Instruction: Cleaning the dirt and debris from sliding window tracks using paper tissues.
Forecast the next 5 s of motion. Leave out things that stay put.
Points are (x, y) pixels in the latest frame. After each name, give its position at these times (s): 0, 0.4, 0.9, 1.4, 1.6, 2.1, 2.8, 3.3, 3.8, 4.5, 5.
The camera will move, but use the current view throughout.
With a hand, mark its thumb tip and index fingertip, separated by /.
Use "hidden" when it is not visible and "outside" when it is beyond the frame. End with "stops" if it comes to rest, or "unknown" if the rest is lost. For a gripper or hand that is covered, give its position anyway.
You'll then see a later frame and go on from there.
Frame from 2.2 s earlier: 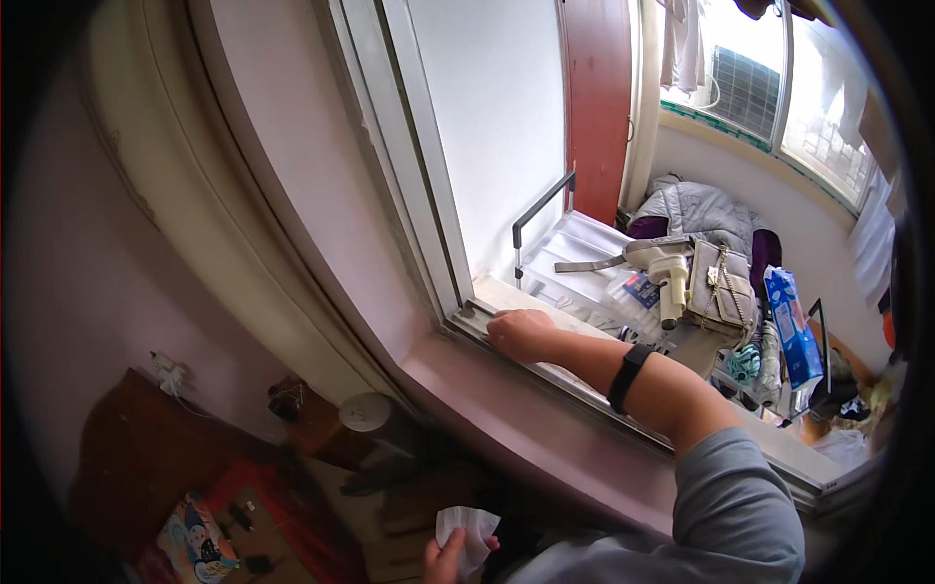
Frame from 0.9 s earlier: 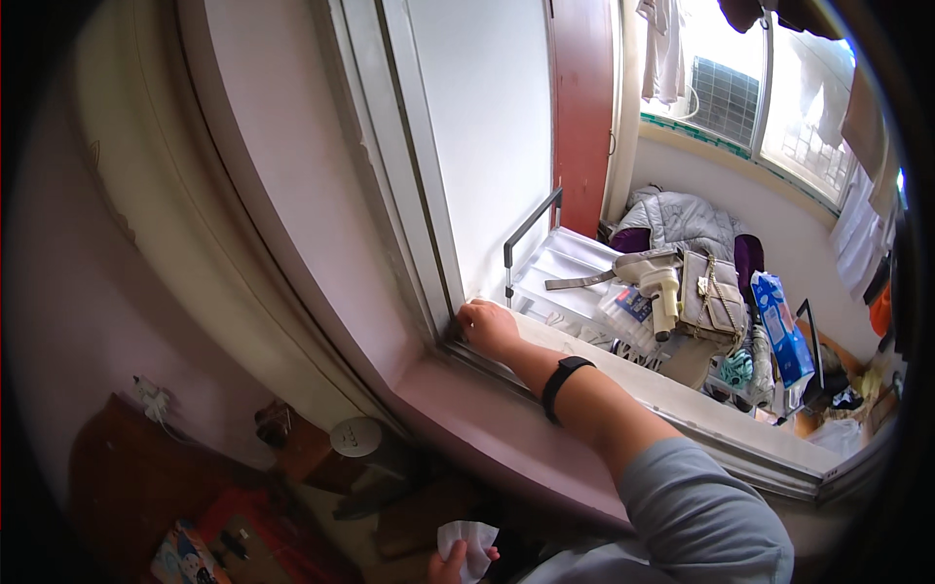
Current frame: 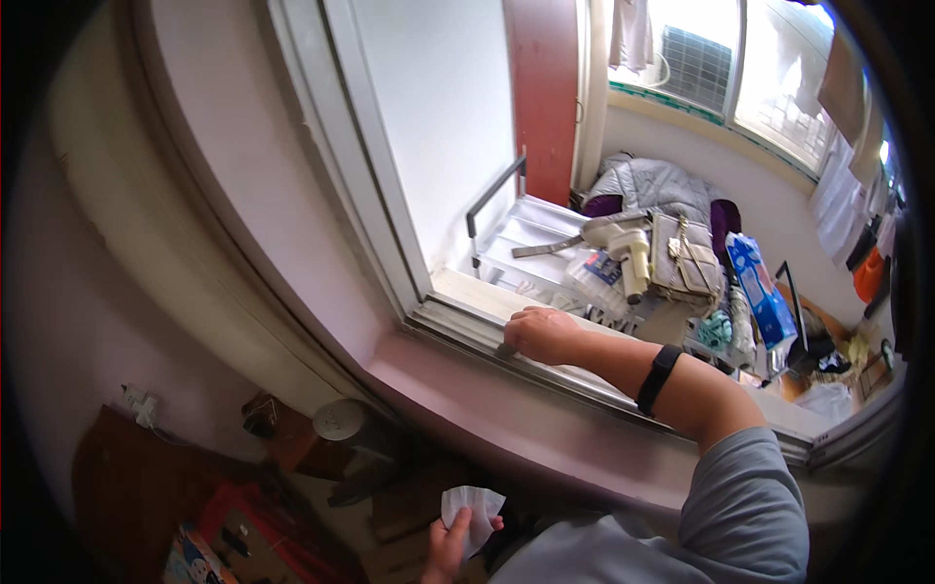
dirty crumpled tissue wad: (505, 350) (593, 388) (709, 428) (795, 447) (820, 477) outside hidden hidden hidden hidden hidden
white paper tissue: (473, 515) (500, 519) (542, 522) (635, 521) (691, 527) (750, 547) (790, 575) hidden hidden (785, 523) (768, 513)
left hand: (464, 509)/(481, 505) (494, 513)/(511, 513) (540, 515)/(554, 519) (642, 518)/(643, 516) (699, 526)/(694, 525) (736, 561)/(756, 545) unknown
right hand: (520, 344)/(515, 345) (610, 383)/(605, 382) (723, 431)/(717, 426) (796, 454)/(795, 441) (821, 482)/(820, 468) outside unknown

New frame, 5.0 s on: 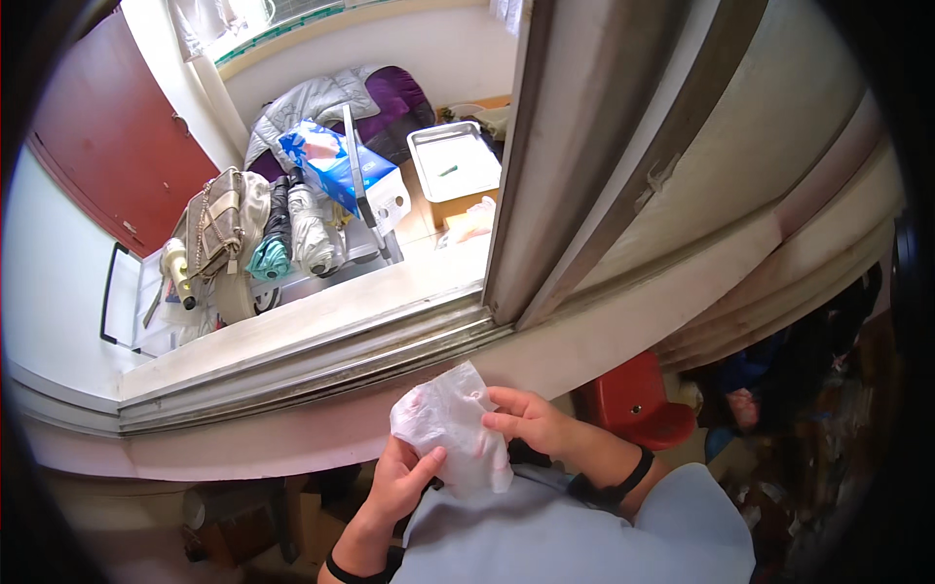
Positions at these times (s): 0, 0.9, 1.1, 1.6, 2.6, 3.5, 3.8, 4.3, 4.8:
white paper tissue: (451, 428) (397, 473) (385, 479) (383, 447) (326, 441) (249, 506) (257, 509) (267, 503) (270, 499)
torn piece of paper tissue: hidden hidden hidden hidden hidden (363, 368) (360, 358) (451, 338) (471, 336)
left hand: (444, 451)/(427, 406) (352, 483)/(358, 492) (352, 481)/(341, 466) (348, 462)/(338, 412) (329, 460)/(321, 425) (247, 507)/(240, 502) (254, 510)/(246, 502) (258, 506)/(252, 494) (260, 500)/(257, 488)
right hand: (487, 417)/(465, 400) (454, 464)/(432, 472) (443, 484)/(414, 490) (413, 445)/(404, 410) (320, 454)/(311, 406) (372, 364)/(364, 350) (384, 364)/(379, 350) (464, 347)/(472, 337) (494, 349)/(488, 340)

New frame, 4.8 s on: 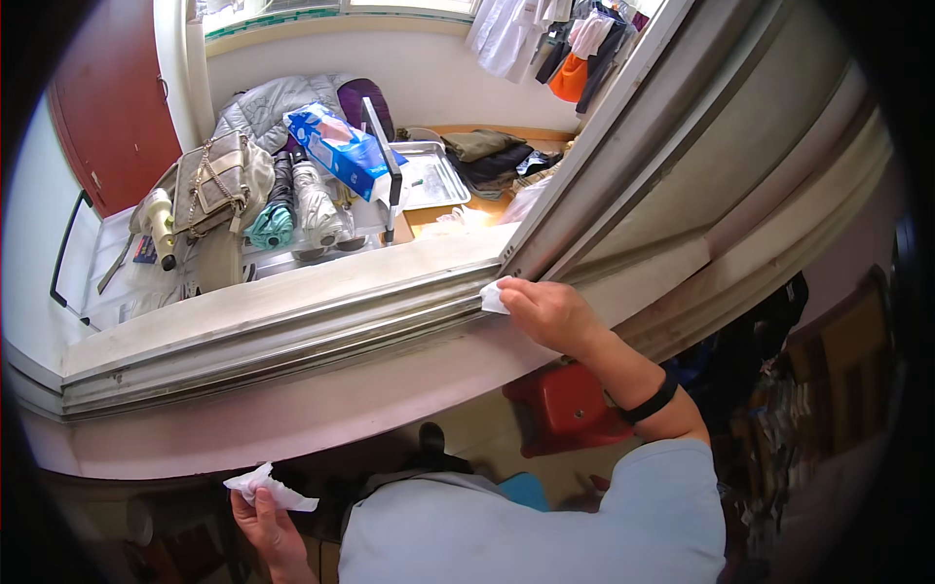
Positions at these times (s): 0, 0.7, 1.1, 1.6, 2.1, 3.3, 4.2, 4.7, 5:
white paper tissue: (269, 489) (271, 484) (272, 484) (272, 479) (273, 476) (283, 468) (236, 508) (218, 514) (224, 525)
torn piece of paper tissue: (494, 298) (501, 300) (499, 308) (492, 308) hidden hidden hidden (242, 382) (240, 390)
left hand: (258, 491)/(251, 477) (258, 488)/(248, 471) (257, 487)/(246, 467) (256, 479)/(247, 462) (258, 474)/(256, 458) (268, 464)/(264, 448) (228, 507)/(220, 494) (215, 516)/(209, 506) (222, 528)/(210, 518)
right hand: (513, 309)/(510, 301) (518, 299)/(512, 291) (517, 313)/(503, 299) (511, 314)/(509, 308) (518, 313)/(516, 304) (412, 355)/(418, 323) (236, 411)/(230, 392) (255, 373)/(244, 372) (245, 377)/(237, 375)

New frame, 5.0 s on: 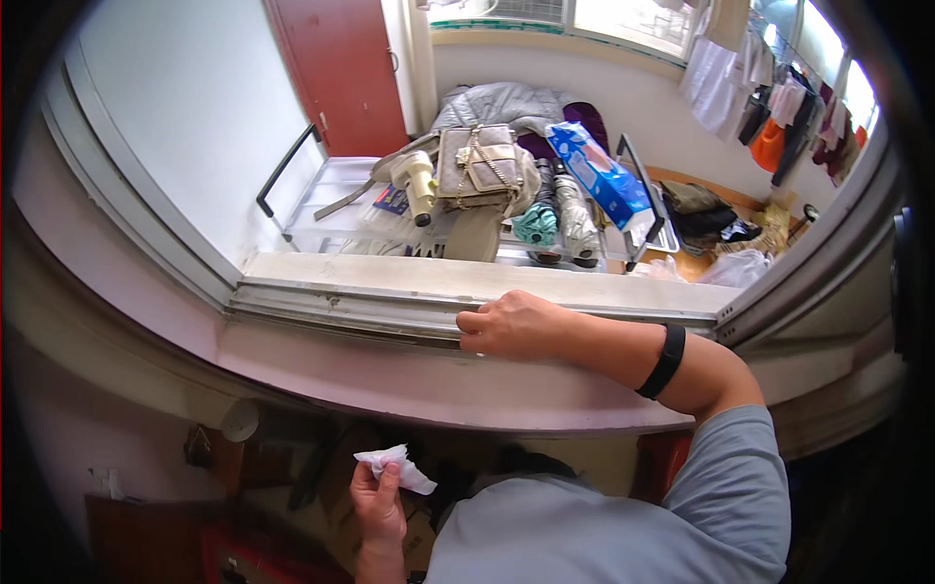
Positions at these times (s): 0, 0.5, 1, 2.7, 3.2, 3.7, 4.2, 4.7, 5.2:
white paper tissue: (394, 466) (387, 458) (342, 454) (321, 452) (319, 455) (320, 455) (333, 449) (467, 438) (696, 485)
torn piece of paper tissue: (479, 353) (440, 347) hidden (336, 333) (327, 327) (321, 312) (354, 304) (637, 384) (766, 536)
left hand: (391, 468)/(383, 455) (383, 458)/(373, 446) (339, 452)/(334, 442) (317, 450)/(312, 442) (315, 452)/(312, 445) (317, 451)/(314, 444) (329, 445)/(326, 438) (466, 442)/(464, 426) (698, 487)/(699, 476)
right hand: (490, 344)/(482, 340) (451, 343)/(446, 339) (398, 332)/(393, 331) (346, 327)/(338, 325) (334, 325)/(333, 319) (334, 314)/(330, 309) (363, 306)/(359, 298) (648, 395)/(637, 375) (761, 540)/(769, 530)

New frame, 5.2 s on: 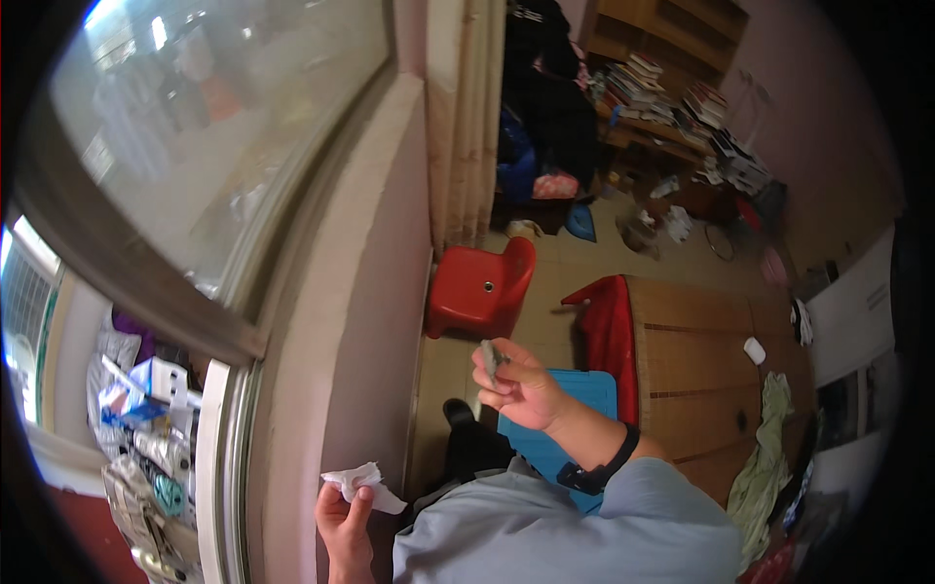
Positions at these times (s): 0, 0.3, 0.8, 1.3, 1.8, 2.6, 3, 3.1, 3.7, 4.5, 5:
white paper tissue: (362, 485) (428, 343) (526, 194) (533, 201) (550, 176) (573, 141) (501, 168) (479, 181) (408, 175) (372, 467) (297, 571)
torn piece of paper tissue: (492, 361) (569, 276) (623, 221) (647, 214) (671, 195) hidden hidden hidden hidden hidden hidden
left hand: (361, 490)/(355, 476) (432, 339)/(430, 337) (532, 187)/(532, 192) (539, 197)/(537, 199) (551, 180)/(546, 185) (575, 137)/(569, 137) (505, 167)/(497, 167) (479, 178)/(474, 181) (412, 197)/(404, 177) (359, 438)/(313, 442) outside/(262, 564)
right hand: (495, 370)/(486, 354) (573, 283)/(570, 271) (624, 226)/(624, 221) (648, 215)/(649, 215) (671, 196)/(672, 199) (585, 145)/(569, 147) (508, 160)/(499, 170) (483, 170)/(474, 178) (429, 168)/(419, 156) (360, 411)/(361, 449) (310, 561)/(298, 570)

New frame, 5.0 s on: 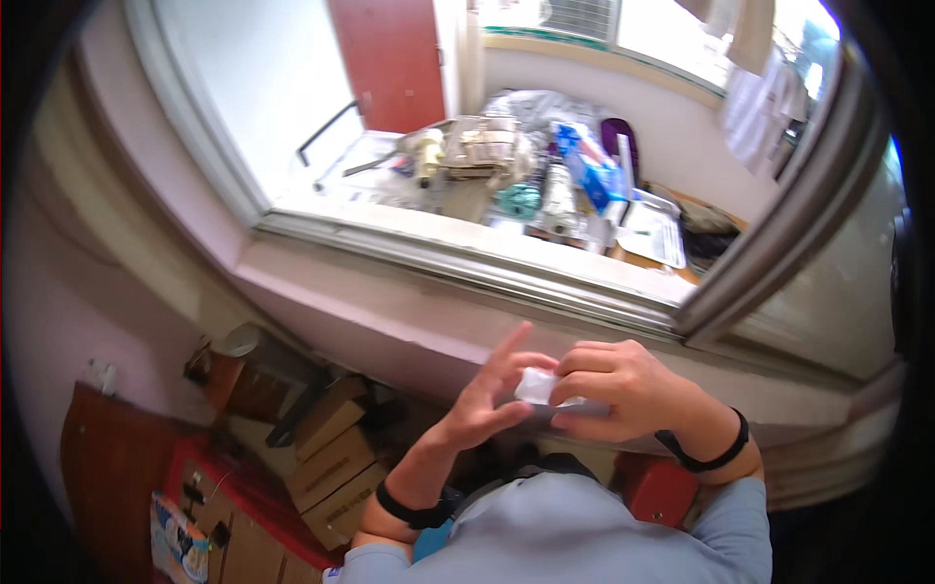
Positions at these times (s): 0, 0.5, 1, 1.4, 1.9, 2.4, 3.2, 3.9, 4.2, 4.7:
white paper tissue: (544, 390) (402, 333) (267, 260) (257, 234) (261, 241) (269, 239) (263, 231) (262, 238) stops
left hand: (521, 395)/(525, 333) (400, 345)/(391, 328) (269, 285)/(265, 269) (245, 321)/(244, 312) (255, 324)/(256, 315) (257, 338)/(259, 329) (260, 337)/(262, 329) (264, 342)/(266, 334) stops
right hand: (570, 416)/(565, 402) (417, 329)/(406, 287) (277, 252)/(275, 253) (261, 230)/(262, 226) (269, 238)/(268, 237) (278, 241)/(278, 239) (267, 232)/(270, 229) (271, 240)/(267, 237) stops

